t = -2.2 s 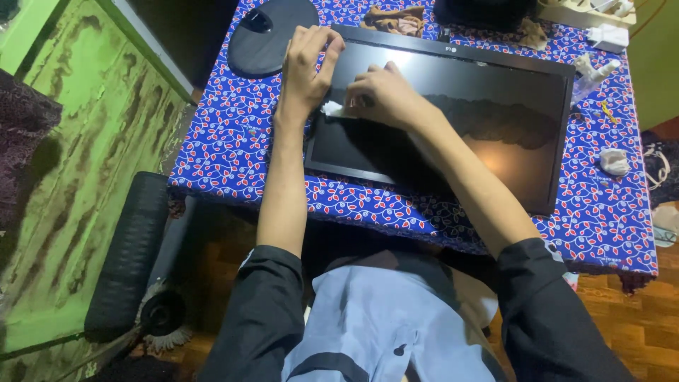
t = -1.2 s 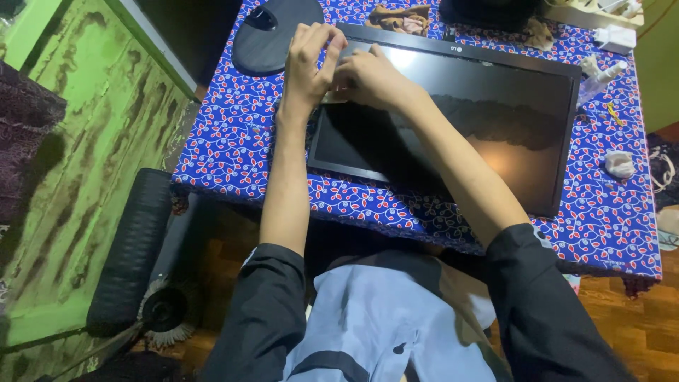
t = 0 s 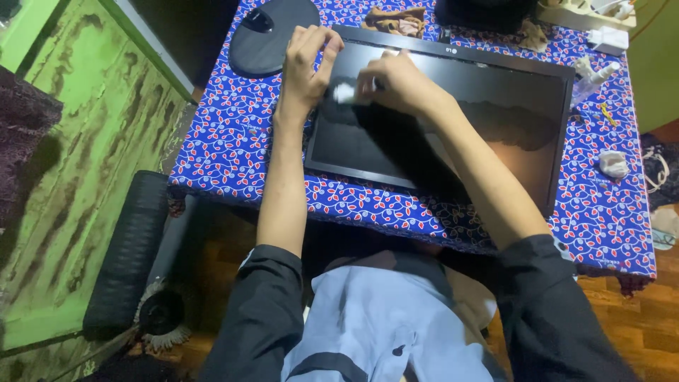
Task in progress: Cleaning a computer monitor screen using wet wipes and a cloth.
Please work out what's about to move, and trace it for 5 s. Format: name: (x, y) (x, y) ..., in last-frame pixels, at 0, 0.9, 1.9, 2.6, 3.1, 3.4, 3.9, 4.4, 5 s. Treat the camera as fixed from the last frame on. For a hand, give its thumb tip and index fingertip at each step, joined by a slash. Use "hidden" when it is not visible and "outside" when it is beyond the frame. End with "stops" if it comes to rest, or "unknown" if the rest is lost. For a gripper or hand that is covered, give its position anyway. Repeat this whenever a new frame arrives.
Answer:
white wet wipe: (345, 93) (373, 90) (402, 99) (427, 123) (448, 124) (463, 109) (486, 118) (506, 118) (514, 143)
left hand: (335, 39)/(335, 47) (340, 40)/(340, 49) (352, 49)/(351, 56) (356, 55)/(354, 63) (379, 77)/(377, 74) stops
right hand: (366, 90)/(363, 82) (391, 106)/(387, 105) (419, 119)/(418, 114) (442, 140)/(444, 130) (459, 141)/(464, 132) (475, 133)/(478, 126) (497, 139)/(500, 130) (517, 137)/(518, 129) (537, 141)/(538, 129)

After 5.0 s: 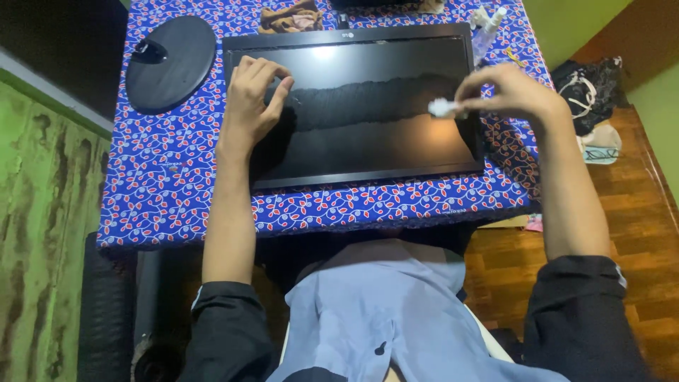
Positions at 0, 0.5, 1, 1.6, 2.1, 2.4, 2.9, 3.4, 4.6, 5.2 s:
white wet wipe: (442, 107) (452, 94) (455, 86) (452, 75) (434, 82) (430, 76) (452, 84) (429, 77) (379, 103) (348, 122)
right hand: (462, 100)/(460, 88) (467, 104)/(467, 91) (472, 102)/(467, 91) (476, 87)/(468, 75) (457, 98)/(447, 86) (451, 92)/(443, 83) (466, 100)/(460, 87) (446, 98)/(439, 86) (404, 94)/(397, 84) (370, 127)/(363, 119)

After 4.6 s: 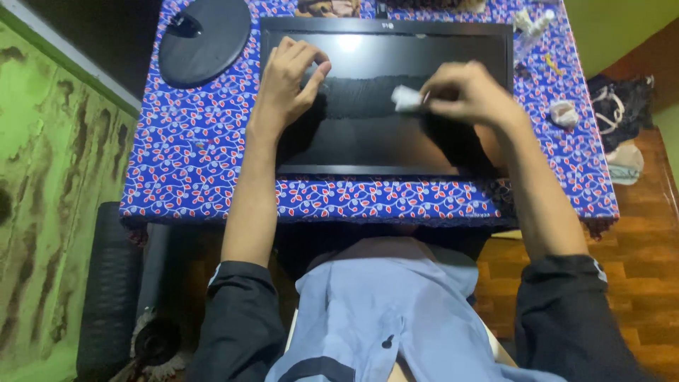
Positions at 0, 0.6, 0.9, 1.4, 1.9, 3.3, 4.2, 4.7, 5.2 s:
white wet wipe: (407, 99) (374, 115) (362, 101) (334, 107) (318, 116) (260, 69) (259, 98) (260, 103) (241, 101)
left hand: (326, 68)/(322, 67) (323, 65)/(319, 64) (319, 62)/(314, 59) (308, 56)/(304, 55) (296, 49)/(290, 48) (239, 33)/(240, 37) (242, 35)/(244, 39) (241, 34)/(243, 38) (207, 28)/(215, 34)
right hand: (433, 93)/(428, 81) (396, 122)/(390, 114) (386, 121)/(381, 113) (360, 117)/(354, 112) (344, 118)/(336, 110) (285, 79)/(280, 75) (278, 103)/(273, 99) (281, 101)/(278, 99) outside/(322, 10)

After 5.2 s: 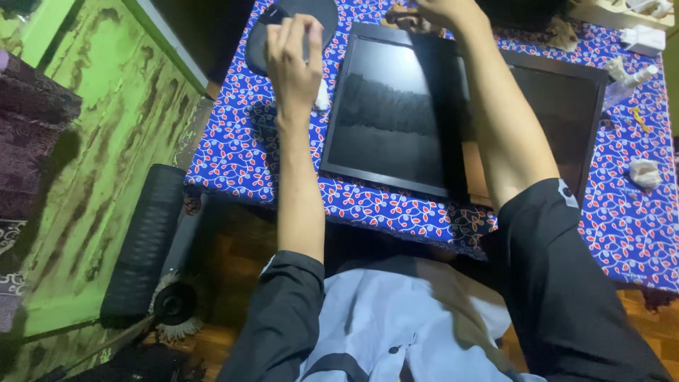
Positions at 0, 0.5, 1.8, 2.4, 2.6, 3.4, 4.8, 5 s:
brown crumpled cloth: (412, 19) hidden (352, 50) (344, 84) (352, 96) (348, 89) (366, 92) (370, 100)
left hand: (312, 25)/(315, 31) (356, 32)/(352, 24) (348, 56)/(345, 32) (339, 85)/(349, 71) (343, 93)/(354, 78) (337, 97)/(350, 82) (363, 96)/(368, 85) (359, 102)/(370, 87)

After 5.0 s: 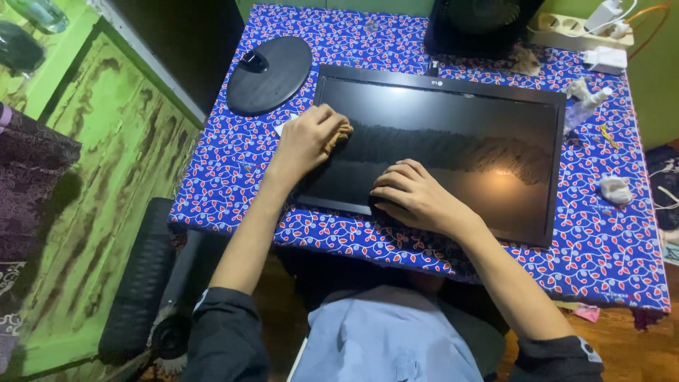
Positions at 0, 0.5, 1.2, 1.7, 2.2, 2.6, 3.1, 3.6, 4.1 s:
brown crumpled cloth: (339, 133) (333, 131) (350, 120) (366, 139) (364, 122) (360, 140) (341, 130) (319, 135) (313, 152)
left hand: (332, 133)/(341, 120) (332, 139)/(340, 123) (350, 125)/(354, 116) (359, 137)/(364, 124) (372, 128)/(370, 118) (355, 138)/(361, 127) (341, 140)/(348, 128) (315, 141)/(321, 123) (311, 150)/(316, 133)

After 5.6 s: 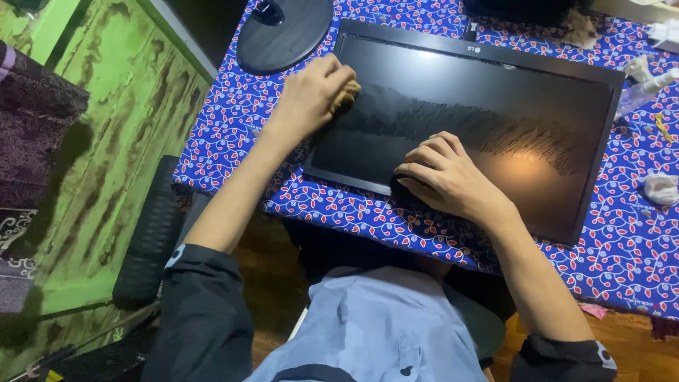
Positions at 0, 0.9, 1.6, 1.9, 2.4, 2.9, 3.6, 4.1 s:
brown crumpled cloth: (346, 93) (358, 105) (375, 96) (383, 102) (399, 127) (398, 108) (398, 123) (392, 108)
left hand: (345, 96)/(351, 80) (353, 114)/(362, 99) (382, 106)/(380, 94) (388, 113)/(390, 100) (397, 117)/(402, 106) (399, 107)/(405, 100) (400, 116)/(401, 105) (393, 116)/(396, 106)

